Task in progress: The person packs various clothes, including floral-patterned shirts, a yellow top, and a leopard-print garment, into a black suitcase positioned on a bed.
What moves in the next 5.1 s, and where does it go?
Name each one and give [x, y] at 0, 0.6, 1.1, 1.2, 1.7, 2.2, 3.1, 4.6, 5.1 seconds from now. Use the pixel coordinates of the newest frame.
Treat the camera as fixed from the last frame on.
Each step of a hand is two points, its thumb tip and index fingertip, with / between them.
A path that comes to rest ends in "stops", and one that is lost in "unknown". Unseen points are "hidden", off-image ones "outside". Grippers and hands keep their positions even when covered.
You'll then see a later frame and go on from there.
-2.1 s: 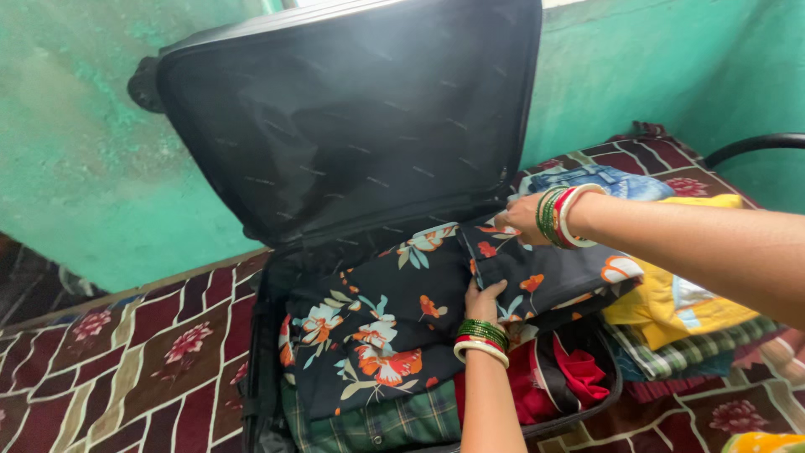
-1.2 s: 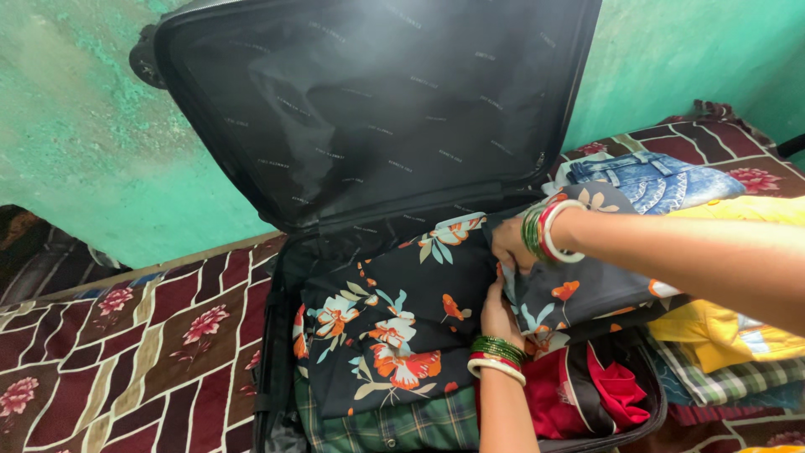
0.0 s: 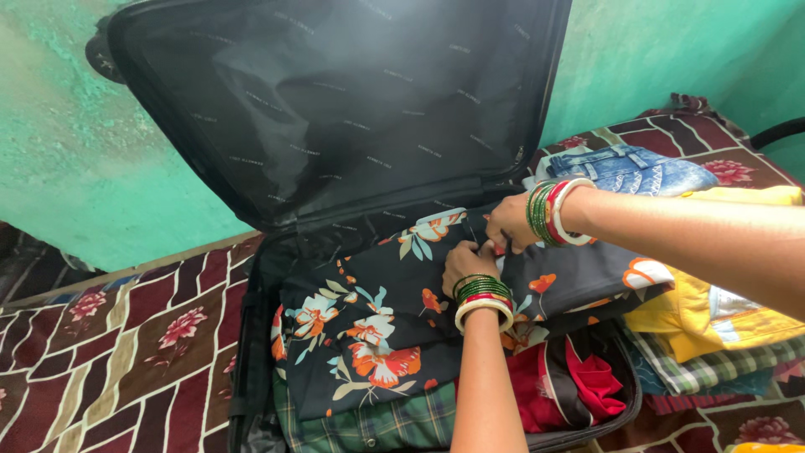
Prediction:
dark floral shirt: [431, 299] [431, 299] [444, 294] [445, 292] [448, 291] [447, 290] [446, 290] [444, 299] [416, 309]
left hand: [490, 245]/[475, 249] [483, 260]/[480, 258] [524, 235]/[503, 211] [535, 246]/[504, 222] [523, 255]/[486, 231] [522, 256]/[485, 234] [519, 250]/[492, 229] [396, 236]/[414, 238] [349, 230]/[391, 240]
right hand: [518, 255]/[506, 248] [499, 245]/[490, 243] [528, 231]/[518, 216] [542, 218]/[517, 217] [582, 212]/[588, 180] [586, 238]/[600, 222] [575, 213]/[561, 163] [429, 246]/[409, 193] [371, 265]/[354, 208]

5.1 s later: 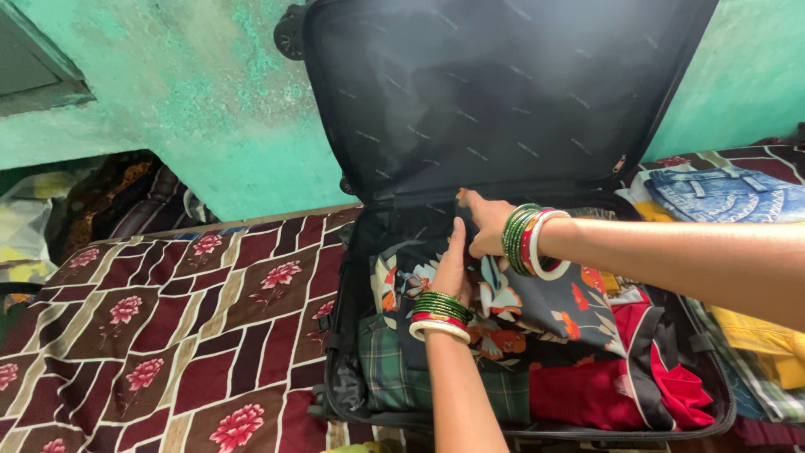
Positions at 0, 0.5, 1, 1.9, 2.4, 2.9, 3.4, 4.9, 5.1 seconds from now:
dark floral shirt: [509, 302] [507, 309] [496, 296] [471, 300] [483, 299] [489, 298] [483, 296] [447, 256] [420, 255]
left hand: [457, 219]/[488, 236] [451, 252]/[453, 259] [424, 275]/[416, 251] [411, 290]/[400, 276] [454, 265]/[433, 251] [447, 264]/[423, 252] [417, 273]/[411, 267] [420, 270]/[420, 257] [415, 273]/[415, 260]
right hand: [476, 252]/[464, 200] [453, 276]/[429, 227] [484, 262]/[458, 225] [480, 293]/[467, 262] [481, 290]/[470, 263] [518, 234]/[519, 220] [546, 258]/[568, 250] [426, 262]/[404, 218] [438, 311]/[409, 289]

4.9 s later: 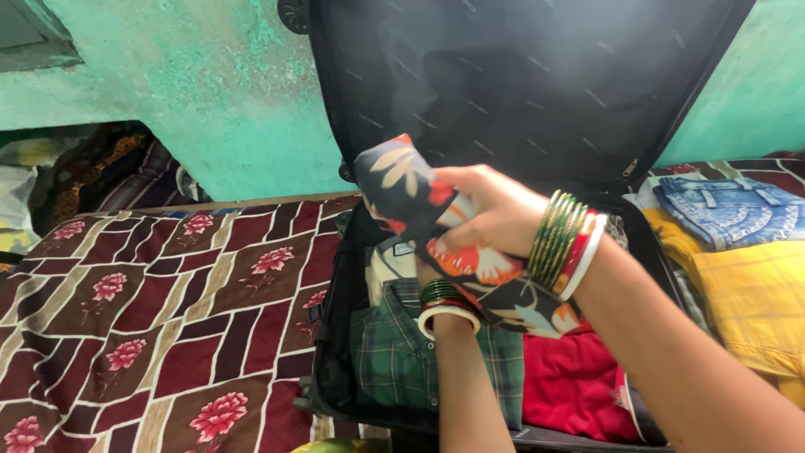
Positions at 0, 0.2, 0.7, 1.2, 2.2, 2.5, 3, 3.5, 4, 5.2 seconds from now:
dark floral shirt: [453, 245] [425, 243] [443, 283] [496, 291] [522, 287] [529, 286] [519, 289] [532, 288] [525, 294] [525, 295]
left hand: [421, 259]/[422, 246] [415, 262]/[416, 248] [406, 275]/[406, 262] [425, 299]/[435, 284] [437, 258]/[415, 231] [498, 233]/[474, 210] [502, 240]/[474, 223] [507, 244]/[478, 223] [510, 258]/[483, 233] [469, 307]/[449, 298]
right hand: [439, 249]/[417, 202] [447, 302]/[415, 276] [518, 179]/[524, 174] [539, 236]/[542, 228] [575, 242]/[586, 217] [536, 212]/[552, 181] [520, 226]/[531, 204] [528, 225]/[539, 199] [535, 246]/[550, 217] [576, 331]/[612, 322]

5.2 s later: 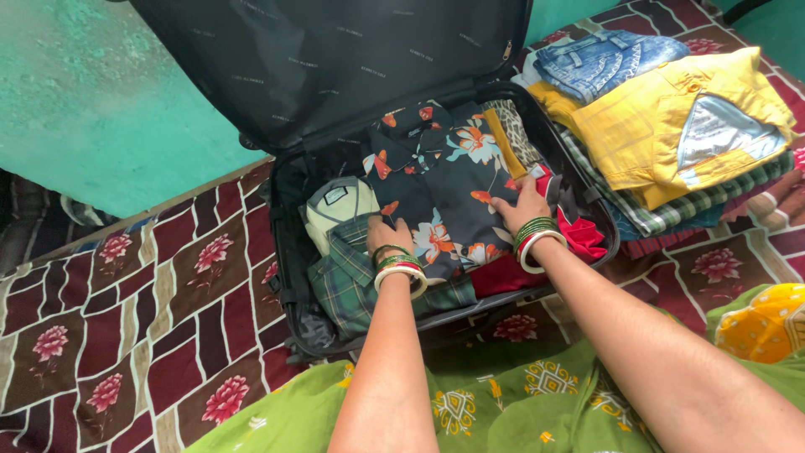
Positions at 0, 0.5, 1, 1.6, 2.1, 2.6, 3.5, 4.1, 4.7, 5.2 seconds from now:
dark floral shirt: [443, 189] [448, 189] [446, 202] [449, 198] [442, 188] [445, 194] [446, 189] [606, 107] [710, 22] [711, 56]
left hand: [399, 219]/[380, 218] [403, 211]/[397, 219] [390, 207]/[394, 210] [375, 178]/[380, 176] [367, 168]/[349, 153] [371, 180]/[351, 171] [385, 181]/[381, 172] [524, 122]/[503, 94] [599, 36]/[581, 14] [614, 61]/[599, 40]
right hand: [493, 202]/[519, 183] [495, 186]/[496, 187] [491, 184]/[504, 184] [477, 154]/[488, 155] [469, 143]/[476, 115] [468, 144]/[475, 128] [486, 155]/[470, 127] [634, 52]/[591, 34] outside [751, 9]/outside

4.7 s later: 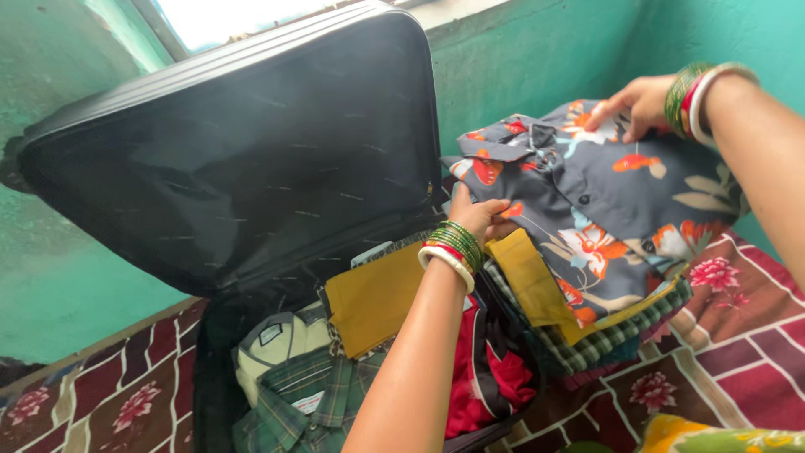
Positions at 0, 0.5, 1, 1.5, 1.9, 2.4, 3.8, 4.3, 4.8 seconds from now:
dark floral shirt: [591, 201] [607, 216] [569, 195] [560, 214] [551, 213] stops
stack of folded clothes with yellow trousers: [579, 321] [579, 321] [579, 321] [579, 321] [579, 321] [579, 321] [602, 304] [606, 305] [648, 329]
left hand: [503, 202]/[487, 179] [525, 214]/[511, 193] [491, 187]/[484, 176] [485, 213]/[473, 202] [580, 190]/[533, 162] [596, 233]/[557, 195] [575, 341]/[513, 359] [573, 346]/[526, 349] [627, 375]/[551, 372]
right hand: [628, 144]/[587, 132] [636, 172]/[595, 158] [590, 160]/[557, 147] [590, 178]/[559, 163] [566, 159]/[561, 132] [580, 223]/[568, 206] [647, 281]/[640, 277] [658, 298]/[649, 280] [710, 317]/[700, 285]

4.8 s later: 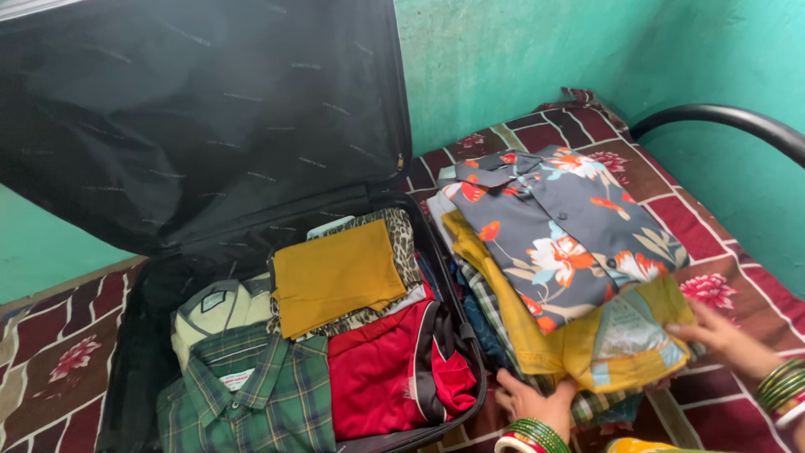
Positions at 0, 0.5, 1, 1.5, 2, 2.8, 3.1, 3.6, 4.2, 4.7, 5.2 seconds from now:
dark floral shirt: [560, 226] [543, 225] [530, 172] [531, 160] [528, 204] [508, 199] stops
stack of folded clothes with yellow trousers: [604, 337] [588, 328] [570, 295] stops
left hand: [573, 383]/[499, 370] [585, 351]/[513, 291] [585, 302]/[534, 260] [455, 151]/[518, 124] [476, 200]/[470, 203] [551, 240]/[530, 207] [552, 256]/[531, 217] [493, 247]/[477, 201] [302, 254]/[279, 213] [322, 282]/[310, 261] [335, 288]/[323, 265]
right hand: [673, 330]/[670, 296] [576, 289]/[535, 233] [586, 146]/[550, 138] [586, 155]/[555, 132] [555, 263]/[505, 222] [552, 234]/[543, 206] [562, 231]/[550, 202] [493, 224]/[482, 207] [290, 253]/[273, 224] [361, 273]/[345, 240] [397, 254]/[404, 226]

